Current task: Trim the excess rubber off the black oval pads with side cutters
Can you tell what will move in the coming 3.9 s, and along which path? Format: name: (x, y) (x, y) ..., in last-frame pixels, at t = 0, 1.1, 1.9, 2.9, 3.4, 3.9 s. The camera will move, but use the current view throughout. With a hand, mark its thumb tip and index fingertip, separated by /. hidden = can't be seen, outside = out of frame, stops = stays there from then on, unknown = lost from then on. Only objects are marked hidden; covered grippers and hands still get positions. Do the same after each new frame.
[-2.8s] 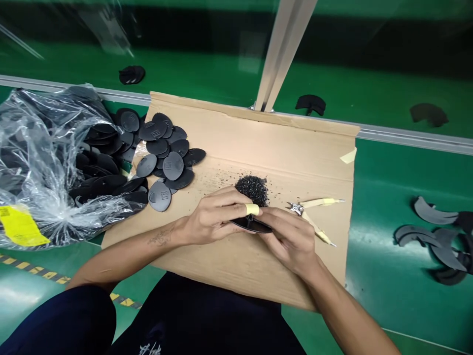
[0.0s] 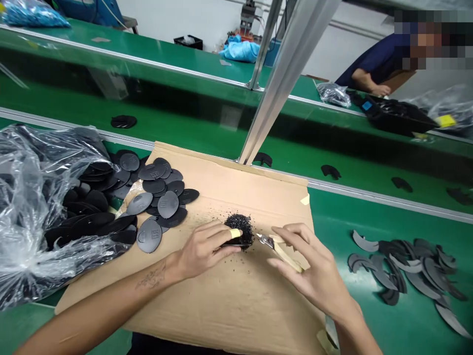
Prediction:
black oval rubber pad: (225, 245) (237, 245) (239, 251) (240, 257) (241, 258) (236, 243)
yellow-handled side cutters: (279, 248) (261, 247) (262, 267) (263, 252) (263, 253) (270, 243)
left hand: (239, 245)/(243, 234) (240, 250)/(245, 238) (234, 248)/(242, 244) (236, 249)/(249, 242) (237, 254)/(247, 246) (239, 248)/(245, 236)
right hand: (272, 249)/(268, 230) (254, 251)/(251, 236) (257, 256)/(250, 254) (254, 251)/(251, 237) (257, 249)/(252, 241) (259, 243)/(255, 232)

